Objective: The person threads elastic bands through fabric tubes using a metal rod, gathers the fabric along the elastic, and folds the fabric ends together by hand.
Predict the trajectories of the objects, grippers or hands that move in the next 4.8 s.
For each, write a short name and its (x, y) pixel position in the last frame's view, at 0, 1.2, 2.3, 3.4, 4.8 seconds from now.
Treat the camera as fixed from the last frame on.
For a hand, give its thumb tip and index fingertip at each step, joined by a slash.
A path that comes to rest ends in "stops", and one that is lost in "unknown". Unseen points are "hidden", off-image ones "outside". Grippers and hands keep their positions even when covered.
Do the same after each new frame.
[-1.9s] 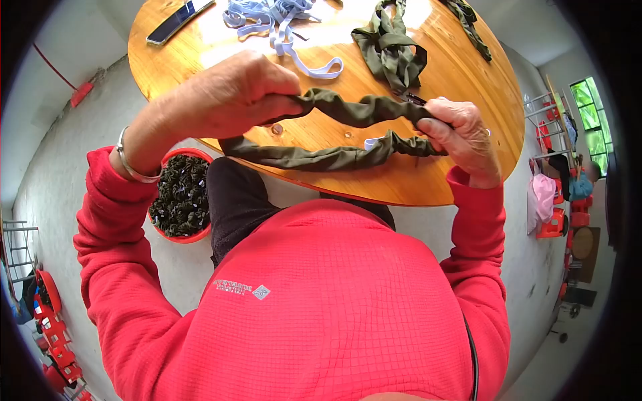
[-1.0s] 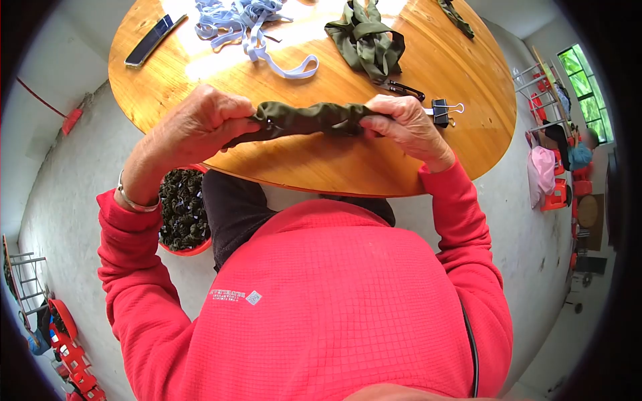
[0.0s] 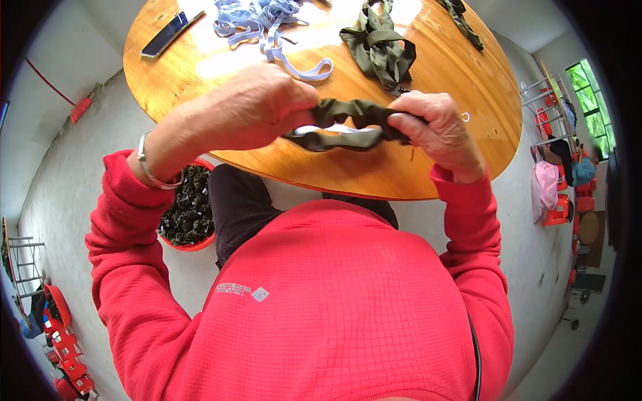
olive green fabric tube: (346, 115) (324, 118) (323, 131) (329, 133) (323, 175)
pale blue elastic band: (336, 128) (293, 146) (293, 144) (343, 108) (328, 155)
left hand: (308, 118)/(291, 115) (278, 113)/(272, 127) (284, 123)/(287, 131) (309, 134)/(315, 124) (280, 179)/(287, 167)
right hand: (390, 117)/(392, 121) (386, 106)/(387, 110) (373, 134)/(377, 134) (341, 141)/(328, 122) (361, 169)/(349, 161)

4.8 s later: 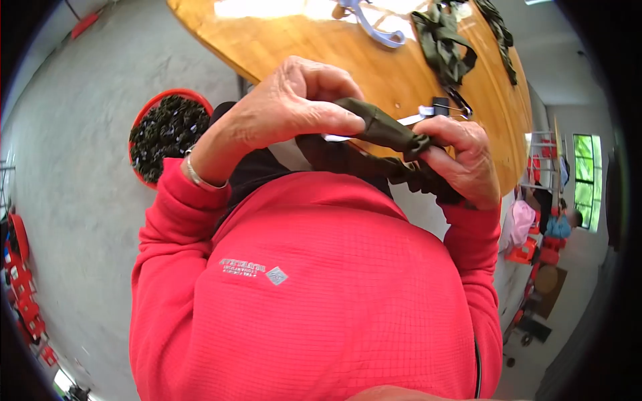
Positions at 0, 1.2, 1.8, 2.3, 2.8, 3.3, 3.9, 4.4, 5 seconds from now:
olive green fabric tube: (393, 138) (398, 106) (386, 110) (388, 111) (433, 110) (428, 127) (420, 128) (405, 131) (396, 123)
pale blue elastic band: (406, 120) (378, 70) (383, 75) (380, 79) (380, 79) (439, 107) (412, 104) (401, 107) (409, 108)
left hand: (352, 125)/(358, 115) (344, 84)/(358, 54) (345, 94)/(347, 81) (346, 102)/(356, 93) (398, 58)/(412, 82) (391, 81)/(391, 104) (389, 102)/(393, 96) (360, 109)/(378, 101) (354, 113)/(381, 92)
right hand: (426, 146)/(418, 134) (426, 132)/(418, 108) (413, 148)/(406, 122) (412, 148)/(405, 121) (462, 147)/(458, 122) (469, 158)/(460, 138) (446, 152)/(439, 130) (432, 153)/(425, 130) (420, 149)/(418, 126)

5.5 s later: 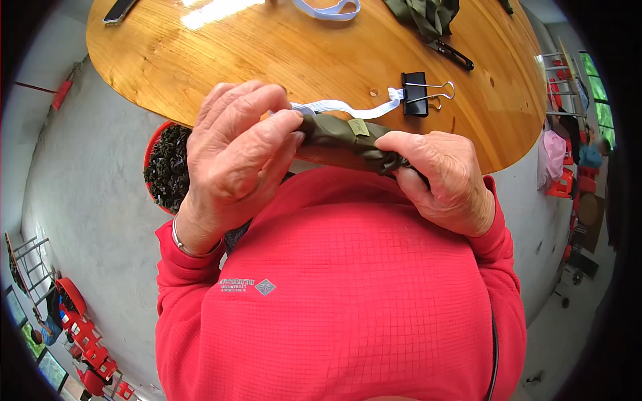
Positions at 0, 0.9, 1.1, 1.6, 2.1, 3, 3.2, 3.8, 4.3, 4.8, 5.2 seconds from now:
olive green fabric tube: (349, 139) (346, 147) (346, 144) (345, 150) (337, 150) (328, 148) (330, 143) (322, 149) (326, 141) (318, 142) (316, 146)
pale blue elastic band: (336, 105) (330, 102) (329, 98) (332, 102) (330, 105) (324, 104) (321, 109) (320, 107) (317, 104) (314, 101) (323, 103)
left hand: (285, 132)/(296, 114) (302, 163)/(308, 158) (308, 164)/(314, 157) (297, 149)/(286, 149) (294, 163)/(287, 160) (293, 167)/(288, 164) (304, 166)/(302, 164) (295, 172)/(287, 145) (302, 167)/(311, 149) (291, 169)/(293, 134) (279, 153)/(291, 135)
right hand: (400, 163)/(387, 142) (400, 173)/(379, 151) (398, 173)/(375, 152) (396, 177)/(372, 157) (393, 168)/(377, 146) (369, 167)/(362, 149) (364, 172)/(348, 153) (362, 174)/(352, 154) (356, 176)/(341, 152) stops

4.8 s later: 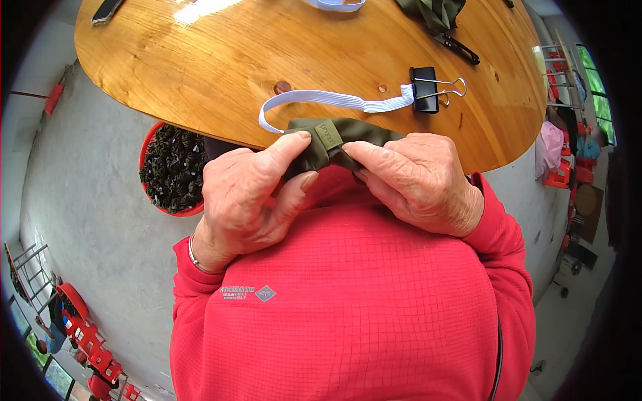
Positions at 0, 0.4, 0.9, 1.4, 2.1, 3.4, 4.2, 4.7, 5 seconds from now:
olive green fabric tube: (331, 141) (328, 146) (320, 138) (329, 104) (315, 137) (329, 159) (343, 168) (334, 108) (368, 143)
pale blue elastic band: (326, 97) (335, 100) (315, 94) (285, 69) (317, 87) (347, 117) (363, 126) (353, 81) (396, 111)
thin metal rod: hidden hidden hidden hidden hidden hidden (296, 138) (282, 59) (265, 57)
left hand: (302, 171)/(306, 135) (288, 154)/(301, 134) (288, 135)/(299, 133) (261, 110)/(278, 104) (286, 140)/(284, 128) (294, 158)/(308, 133) (309, 149)/(325, 149) (299, 62)/(313, 75) (221, 31)/(251, 39)
right hand: (371, 171)/(353, 148) (371, 171)/(355, 151) (373, 139)/(388, 132) (390, 100)/(380, 76) (350, 147)/(331, 124) (362, 160)/(367, 152) (362, 169)/(380, 163) (356, 112)/(350, 98) (396, 167)/(398, 167)

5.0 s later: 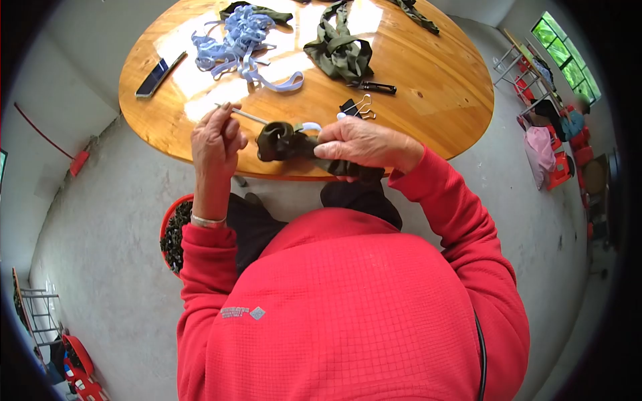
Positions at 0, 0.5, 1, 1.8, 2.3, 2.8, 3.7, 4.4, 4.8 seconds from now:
olive green fabric tube: (299, 146) (290, 145) (270, 136) (298, 117) (354, 123) (413, 122) (374, 132) stops
pale blue elastic band: (310, 126) (293, 116) (277, 106) (291, 84) (236, 91) (214, 123) (266, 134) (226, 121) (294, 96)
black binder clip: (350, 108) (350, 108) (350, 108) hidden hidden (363, 105) (343, 141) (331, 137) (334, 134)
thin metal rod: (245, 115) (221, 97) (186, 91) (202, 67) (109, 97) (41, 186) (189, 106) (211, 92) (211, 92)
left hand: (225, 103)/(238, 107) (199, 81)/(208, 84) (165, 76)/(171, 75) (209, 52)/(213, 56) (104, 86)/(109, 89) (43, 175)/(42, 177) (198, 76)/(192, 86) (329, 122)/(321, 126) (273, 92)/(260, 91)
right hand: (315, 152)/(328, 162) (298, 137)/(293, 150) (294, 157)/(301, 163) (307, 118)/(294, 122) (371, 130)/(355, 134) (416, 124)/(403, 127) (371, 122)/(364, 134) (352, 128)/(348, 136) (376, 139)/(355, 136)

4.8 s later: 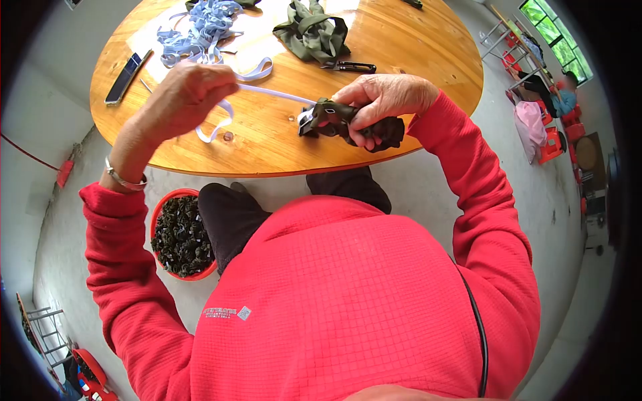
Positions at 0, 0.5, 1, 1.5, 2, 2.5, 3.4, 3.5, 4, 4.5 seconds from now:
olive green fabric tube: (349, 122) (374, 105) (402, 87) (442, 65) (446, 66) (368, 97) (359, 102) (365, 101) (392, 93) (418, 80)
pale blue elastic band: (256, 89) (220, 69) (214, 46) (225, 7) (242, 10) (279, 92) (300, 84) (287, 78) (255, 67) (279, 83)
black binder clip: (307, 124) (333, 113) (364, 99) (402, 85) (394, 86) (330, 115) (312, 117) (321, 111) (365, 105) (407, 80)
left hand: (231, 88)/(217, 88) (158, 71)/(151, 75) (120, 63)/(120, 67) (92, 53)/(97, 36) (131, 34)/(129, 41) (247, 101)/(251, 85) (290, 91)/(277, 90) (268, 84)/(259, 85) (211, 74)/(207, 77) (355, 112)/(353, 110)
right hand: (352, 129)/(329, 127) (374, 107)/(360, 109) (392, 86)/(384, 88) (438, 58)/(419, 53) (436, 55)/(422, 55) (353, 89)/(345, 96) (362, 107)/(345, 114) (368, 105)/(351, 111) (398, 100)/(387, 101) (420, 85)/(426, 80)

